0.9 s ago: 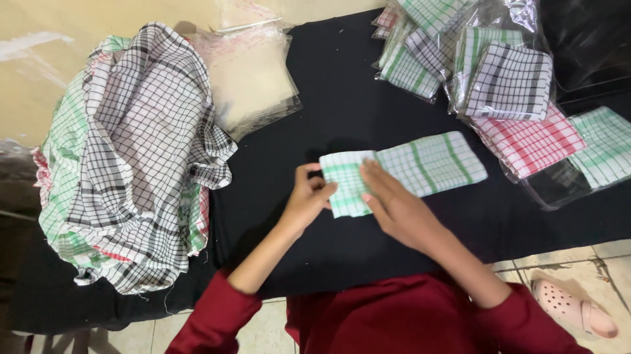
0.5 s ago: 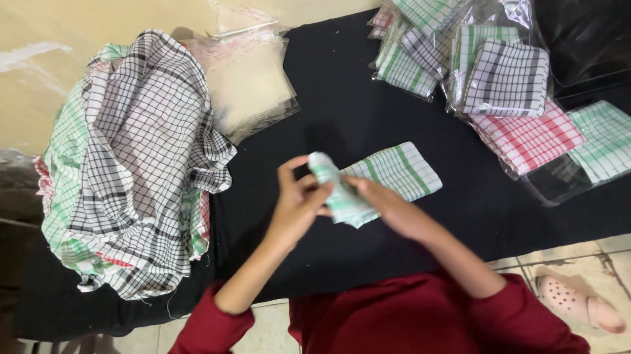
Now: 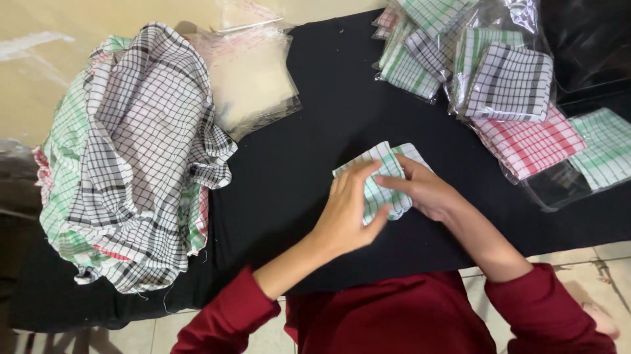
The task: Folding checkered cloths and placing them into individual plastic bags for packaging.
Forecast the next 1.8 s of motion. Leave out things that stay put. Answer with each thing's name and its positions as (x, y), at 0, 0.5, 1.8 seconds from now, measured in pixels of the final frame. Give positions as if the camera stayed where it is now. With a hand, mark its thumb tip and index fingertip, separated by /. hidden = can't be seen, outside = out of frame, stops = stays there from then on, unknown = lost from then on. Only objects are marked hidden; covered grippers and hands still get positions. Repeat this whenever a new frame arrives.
green and white checkered cloth: (381, 181) (373, 168) (385, 170)
left hand: (387, 206)/(380, 162) (366, 200)/(370, 172) (381, 208)/(385, 171)
right hand: (378, 175)/(376, 154) (378, 162)/(374, 147) (405, 156)/(413, 123)

